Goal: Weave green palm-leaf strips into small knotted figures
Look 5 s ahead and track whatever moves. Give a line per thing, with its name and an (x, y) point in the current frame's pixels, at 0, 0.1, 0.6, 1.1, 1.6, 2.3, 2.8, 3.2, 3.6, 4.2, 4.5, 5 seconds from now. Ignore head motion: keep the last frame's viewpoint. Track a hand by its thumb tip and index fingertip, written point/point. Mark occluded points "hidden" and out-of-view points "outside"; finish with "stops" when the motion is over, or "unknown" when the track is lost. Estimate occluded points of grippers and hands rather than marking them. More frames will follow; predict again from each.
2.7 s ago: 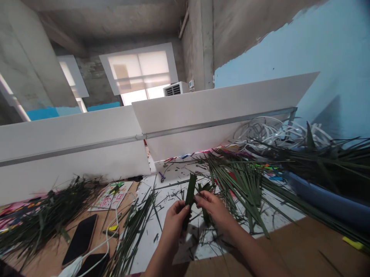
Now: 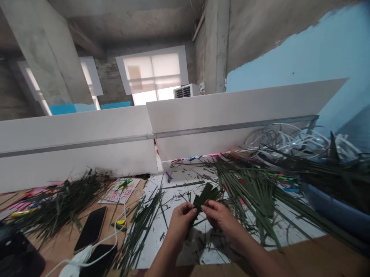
green palm-leaf piece: (200, 202) (201, 203) (201, 205) (200, 207) (192, 212) (193, 211) (194, 208) (199, 216) stops
left hand: (201, 209)/(197, 213) (202, 210)/(198, 214) (202, 213)/(196, 216) (202, 215)/(197, 218) (196, 210)/(194, 208) (193, 204)/(186, 206) (196, 205)/(192, 205) (201, 211)/(196, 215) (204, 212)/(199, 214) (202, 209)/(196, 210) stops
right hand: (200, 205)/(205, 213) (200, 205)/(206, 213) (197, 208)/(206, 215) (198, 209)/(204, 218) (200, 213)/(205, 214) (200, 216)/(201, 213) (204, 211)/(204, 209) (208, 211)/(205, 209) (204, 203)/(203, 202) (201, 200)/(201, 210) (201, 200)/(203, 212) (202, 199)/(203, 213)

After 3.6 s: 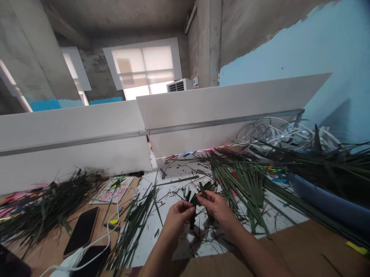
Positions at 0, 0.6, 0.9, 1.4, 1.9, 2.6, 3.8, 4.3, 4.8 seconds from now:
left hand: (197, 208)/(193, 209) (195, 204)/(189, 206) (195, 204)/(190, 205) (196, 205)/(190, 206) (196, 206)/(189, 207) (189, 204)/(184, 204) (157, 196)/(158, 194) (194, 201)/(197, 203) (200, 205)/(198, 210)
right hand: (197, 199)/(197, 198) (195, 196)/(195, 205) (194, 196)/(197, 207) (195, 195)/(197, 208) (194, 195)/(198, 208) (197, 194)/(194, 203) (215, 207)/(209, 202) (201, 198)/(200, 198) (198, 199)/(197, 198)

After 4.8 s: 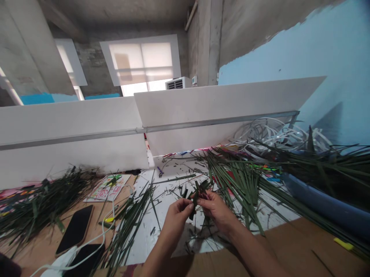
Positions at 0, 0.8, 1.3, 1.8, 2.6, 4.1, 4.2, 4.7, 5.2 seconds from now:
green palm-leaf piece: (194, 205) (190, 206) (189, 207) (188, 207) (189, 208) (131, 205) hidden hidden hidden
small purple-handled tool: (205, 196) (205, 194) hidden hidden hidden (205, 189) (210, 186) (216, 185) (214, 187)
left hand: (196, 203)/(194, 208) (194, 202)/(193, 207) (193, 202)/(189, 204) (192, 201)/(189, 203) (191, 201)/(188, 205) (132, 204)/(135, 197) (142, 198)/(144, 192) (202, 207)/(199, 211) (200, 203)/(199, 207)
right hand: (195, 198)/(193, 197) (195, 197)/(194, 195) (195, 191)/(193, 198) (192, 194)/(193, 203) (190, 195)/(193, 206) (206, 186)/(202, 192) (212, 182)/(208, 186) (211, 182)/(212, 187) (209, 185)/(208, 189)

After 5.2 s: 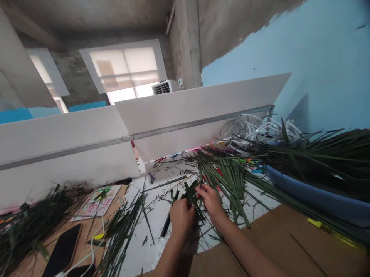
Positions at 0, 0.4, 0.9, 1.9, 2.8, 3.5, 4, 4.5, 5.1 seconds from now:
green palm-leaf piece: (191, 195) (191, 195) (189, 194) (186, 190) (185, 196) (168, 205) (153, 257) (154, 256) (150, 255)
small purple-handled tool: (202, 188) (198, 195) (199, 191) hidden hidden hidden (200, 226) (212, 249) (209, 247)
left hand: (191, 206)/(190, 210) (192, 205)/(193, 208) (188, 200)/(187, 200) (184, 195)/(181, 197) (184, 199)/(182, 203) (172, 205)/(169, 208) (151, 259)/(154, 255) (151, 260)/(154, 254) (148, 260)/(151, 255)
right hand: (197, 187)/(197, 191) (197, 201)/(196, 196) (191, 194)/(193, 194) (186, 190)/(188, 198) (183, 194)/(189, 203) (187, 205)/(194, 210) (195, 236)/(199, 238) (208, 253)/(208, 254) (206, 254)/(206, 254)

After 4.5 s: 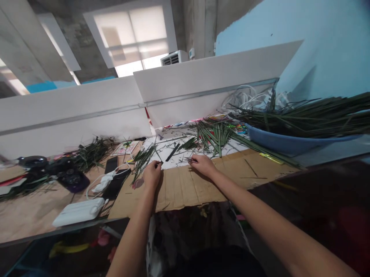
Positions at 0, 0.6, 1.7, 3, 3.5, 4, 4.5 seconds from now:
green palm-leaf piece: (161, 163) (159, 162) (159, 162) (158, 162) (159, 162) (159, 158) (172, 144)
small purple-handled tool: (194, 161) (193, 160) (192, 161) (192, 161) (191, 162) (192, 160) (181, 143)
left hand: (160, 163)/(161, 163) (159, 163)/(160, 163) (158, 162)/(159, 163) (157, 162)/(158, 163) (157, 163)/(159, 163) (159, 157)/(159, 158) (170, 141)/(167, 144)
right hand: (191, 162)/(191, 163) (190, 162)/(191, 164) (190, 163)/(191, 164) (190, 163)/(190, 164) (190, 163)/(190, 165) (190, 162)/(190, 164) (175, 143)/(178, 146)

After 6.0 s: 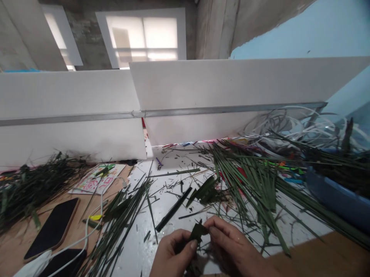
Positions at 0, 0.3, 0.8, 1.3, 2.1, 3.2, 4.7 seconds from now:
green palm-leaf piece: (198, 232) (199, 235) (200, 236) (195, 231) (198, 234) (199, 238) (203, 248)
left hand: (200, 240)/(200, 247) (201, 243)/(199, 251) (203, 244)/(200, 255) (197, 237)/(195, 249) (200, 238)/(197, 250) (202, 241)/(196, 257) (204, 247)/(200, 254)
right hand: (209, 226)/(207, 236) (209, 228)/(209, 238) (209, 230)/(209, 241) (211, 226)/(207, 236) (208, 229)/(207, 241) (208, 234)/(205, 242) (208, 245)/(213, 248)

